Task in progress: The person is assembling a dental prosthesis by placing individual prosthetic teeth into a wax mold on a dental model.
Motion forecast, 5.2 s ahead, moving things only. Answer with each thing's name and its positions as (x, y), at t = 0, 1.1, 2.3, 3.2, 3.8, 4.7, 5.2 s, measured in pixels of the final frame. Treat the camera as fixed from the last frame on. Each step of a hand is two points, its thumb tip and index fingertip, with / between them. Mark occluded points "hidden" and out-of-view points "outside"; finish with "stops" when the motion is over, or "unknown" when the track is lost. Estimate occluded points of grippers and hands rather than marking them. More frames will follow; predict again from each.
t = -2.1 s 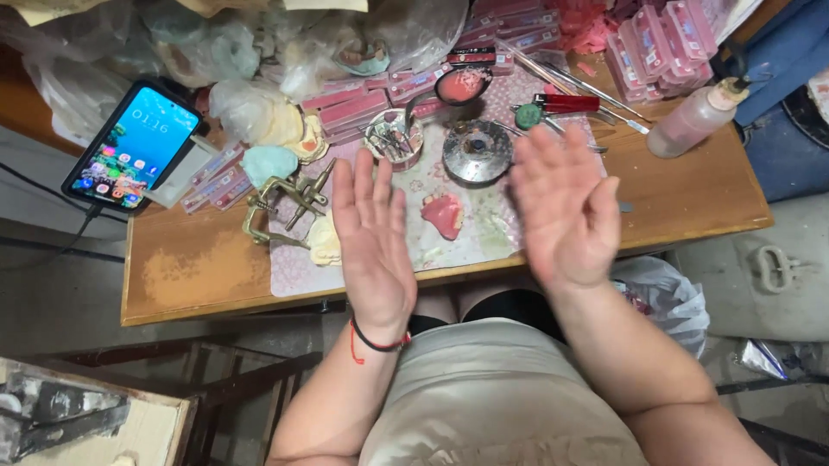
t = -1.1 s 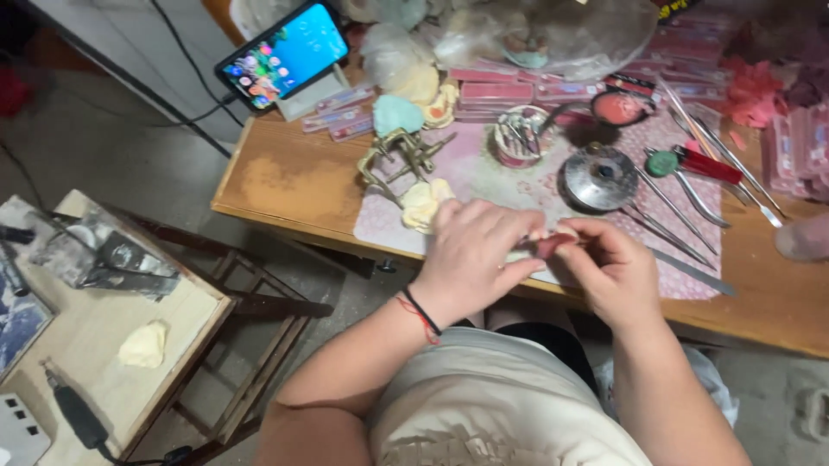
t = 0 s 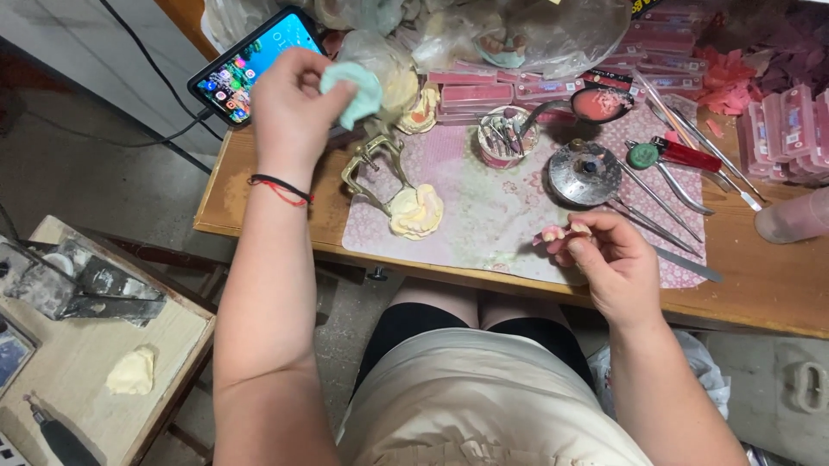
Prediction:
pink wax denture with teeth: (560, 237) (582, 234) (560, 220) (554, 246) (554, 274) (561, 271) (558, 279)
light blue dental model on brass articulator arm: (352, 92) (451, 190) (542, 234) (536, 241) (528, 278) (542, 256) (538, 260)
left hand: (349, 88)/(334, 76) (448, 181)/(446, 160) (556, 268)/(565, 202) (527, 244)/(552, 214) (535, 277)/(532, 232) (551, 265)/(551, 214) (553, 286)/(544, 222)
right hand: (572, 240)/(572, 222) (591, 236)/(591, 215) (563, 221)/(573, 199) (559, 263)/(576, 230) (564, 291)/(545, 253) (563, 275)/(563, 247) (565, 279)/(563, 258)

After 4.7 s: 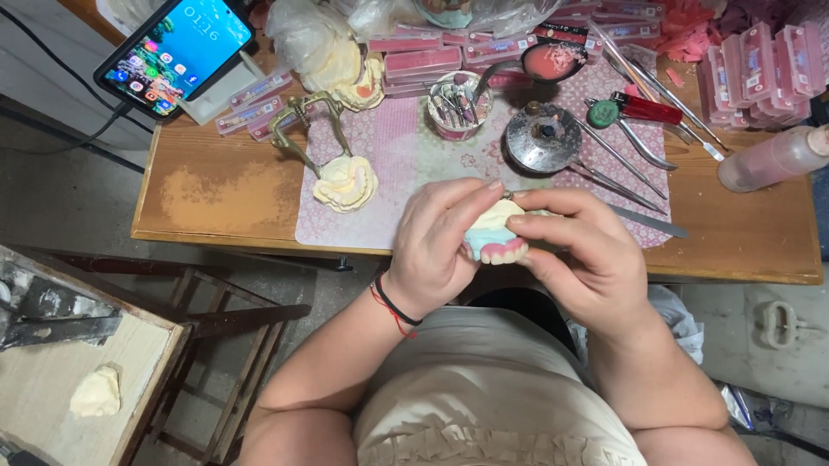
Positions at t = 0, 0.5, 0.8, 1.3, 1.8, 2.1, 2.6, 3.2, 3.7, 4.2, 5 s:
pink wax denture with teeth: (503, 251) (500, 260) (499, 266) (496, 294) (497, 299) (495, 288) (492, 224) (492, 204) (492, 202) (496, 208) (501, 224)
light blue dental model on brass articulator arm: (492, 233) (488, 237) (488, 243) (489, 269) (491, 275) (490, 266) (485, 232) (489, 225) (489, 221) (489, 230) (486, 224)
left hand: (502, 241)/(497, 187) (505, 264)/(491, 195) (504, 271)/(491, 198) (499, 292)/(491, 230) (505, 283)/(494, 232) (510, 272)/(490, 228) (483, 229)/(482, 203) (497, 253)/(478, 166) (496, 248)/(484, 186) (496, 256)/(483, 171) (471, 231)/(477, 194)
right hand: (517, 250)/(514, 220) (519, 255)/(515, 232) (515, 257)/(513, 237) (512, 280)/(521, 264) (510, 292)/(541, 251) (509, 287)/(536, 249) (508, 251)/(533, 208) (521, 225)/(517, 174) (519, 242)/(516, 192) (513, 248)/(510, 190) (520, 231)/(521, 193)

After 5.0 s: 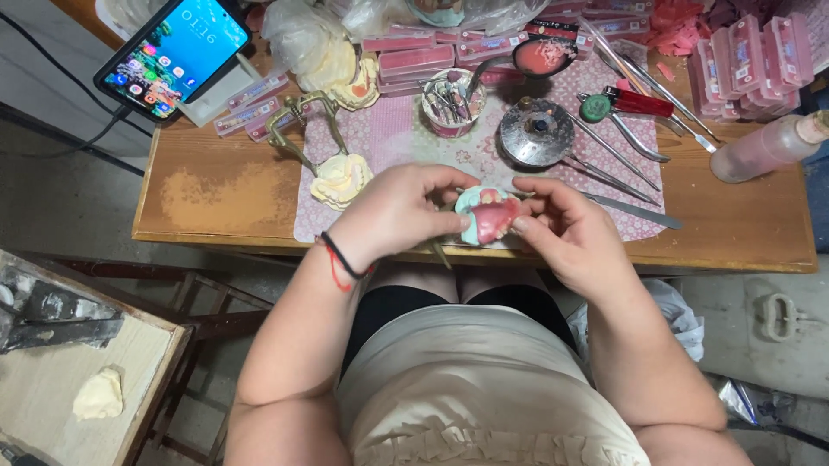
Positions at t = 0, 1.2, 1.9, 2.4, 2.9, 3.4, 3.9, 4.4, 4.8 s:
pink wax denture with teeth: (496, 217) (489, 199) (489, 196) (470, 174) (503, 161) (504, 159) (503, 163) (468, 158) (484, 197)
light blue dental model on brass articulator arm: (481, 216) (480, 191) (483, 188) (500, 200) stops
plastic alcohol torch bottle: (765, 149) (765, 149) (765, 149) (765, 149) (707, 177) (577, 204) (579, 204) (712, 175) (792, 171)
left hand: (467, 224)/(472, 188) (492, 220)/(485, 206) (497, 218)/(490, 204) (460, 204)/(455, 186) (480, 184)/(484, 161) (480, 182)/(484, 155) (481, 185)/(484, 158) (458, 193)/(445, 165) (480, 224)/(480, 212)
right hand: (516, 224)/(516, 187) (499, 222)/(500, 193) (497, 220)/(501, 211) (709, 172)/(731, 182) (660, 185)/(724, 167) (542, 224)/(592, 181) (541, 218)/(589, 183) (668, 185)/(740, 160) (751, 178)/outside

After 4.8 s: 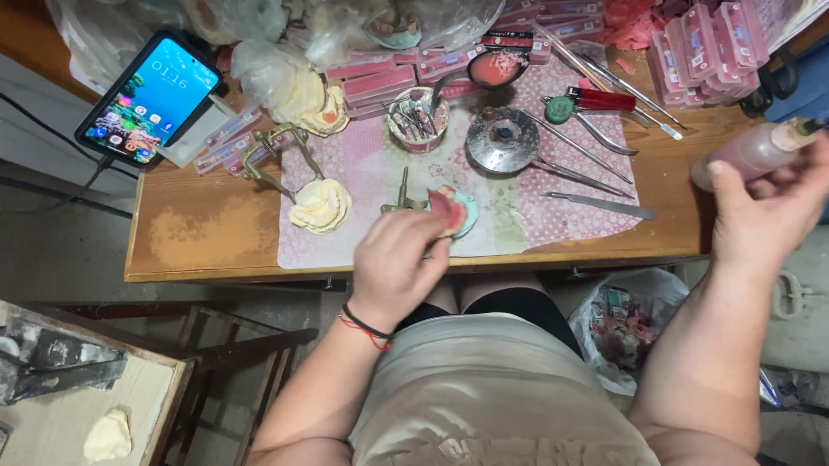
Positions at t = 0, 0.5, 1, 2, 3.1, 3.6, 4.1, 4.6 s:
light blue dental model on brass articulator arm: (457, 214) (457, 214) (437, 200) (436, 214) stops
left hand: (446, 237)/(445, 226) (457, 232)/(459, 221) (459, 234)/(457, 223) (444, 201)/(444, 184) (438, 195)/(442, 183) (437, 190)/(445, 180) (439, 200)/(445, 182) (448, 194)/(447, 182)
right hand: (717, 163)/(814, 132) (541, 215)/(545, 209) (471, 229)/(462, 220) (461, 223)/(456, 217) stops

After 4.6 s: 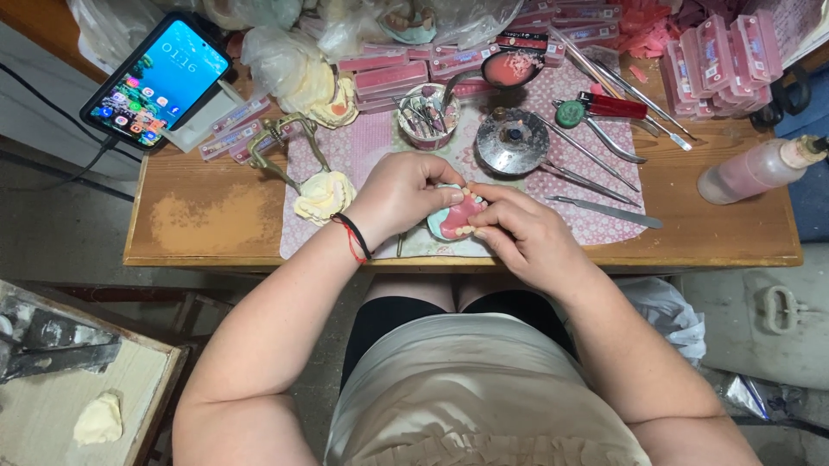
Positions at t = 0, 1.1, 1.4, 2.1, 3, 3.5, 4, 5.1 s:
pink wax denture with teeth: (461, 215) (466, 217) (466, 217) (466, 217) (499, 239) (498, 301) (488, 314) (467, 222)
light blue dental model on brass articulator arm: (447, 216) (449, 216) (449, 216) (449, 216) (499, 227) (499, 276) (494, 286) (456, 225)
paper cup of small metal tools: (427, 116) (448, 119) (446, 124) (430, 122) stops
black ladle of pink wax: (512, 69) (515, 69) (518, 94) stops
left hand: (460, 195)/(460, 182) (445, 160)/(490, 42) (436, 158)/(496, 61) (451, 273)/(488, 164) (510, 267)/(505, 199) (495, 300)/(503, 266) (502, 323)/(496, 269) (462, 227)/(458, 182)
right hand: (474, 226)/(472, 223) (529, 191)/(532, 192) (519, 192)/(524, 180) (614, 202)/(588, 198) (498, 262)/(511, 207) (509, 274)/(509, 239) (508, 286)/(519, 256) (522, 245)/(535, 215)

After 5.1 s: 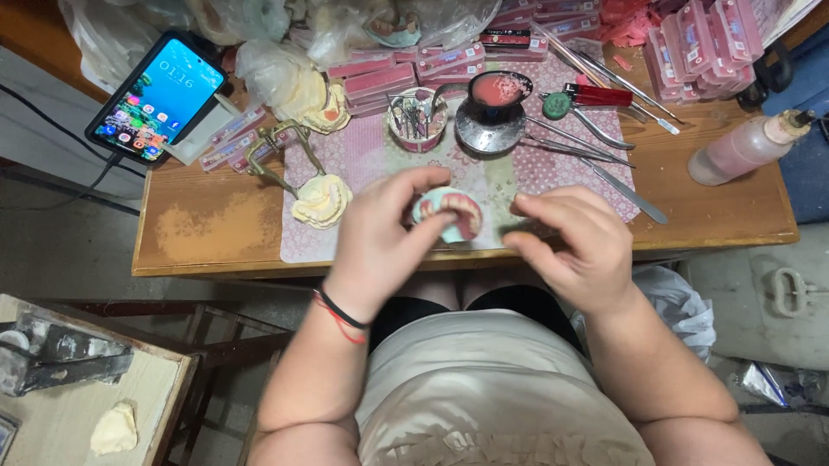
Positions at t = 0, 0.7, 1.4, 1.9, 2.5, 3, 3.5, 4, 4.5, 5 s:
pink wax denture with teeth: (456, 212) (465, 215) (461, 207) (460, 206) (456, 191) (468, 164) (466, 164) (476, 159) stops
light blue dental model on brass articulator arm: (443, 215) (451, 217) (444, 205) (442, 204) (465, 228) stops
plastic alcohol torch bottle: (745, 149) (745, 149) (745, 149) (745, 149) (745, 149) (758, 145) (561, 226) (543, 227) (525, 229) (542, 224)
left hand: (449, 217)/(443, 173) (454, 214)/(460, 181) (476, 232)/(463, 218) (470, 231)/(465, 217) (455, 215)/(452, 197) (450, 193)/(455, 163) (476, 209)/(460, 177) (484, 203)/(468, 184) (485, 199)/(472, 177) (486, 197)/(472, 177)
right hand: (508, 230)/(518, 199) (484, 224)/(486, 180) (478, 240)/(488, 181) (479, 235)/(486, 185) (639, 172)/(671, 166) (702, 152)/(761, 144) (519, 263)/(567, 197) (501, 256)/(546, 209) (484, 258)/(529, 208) (501, 246)/(548, 210)

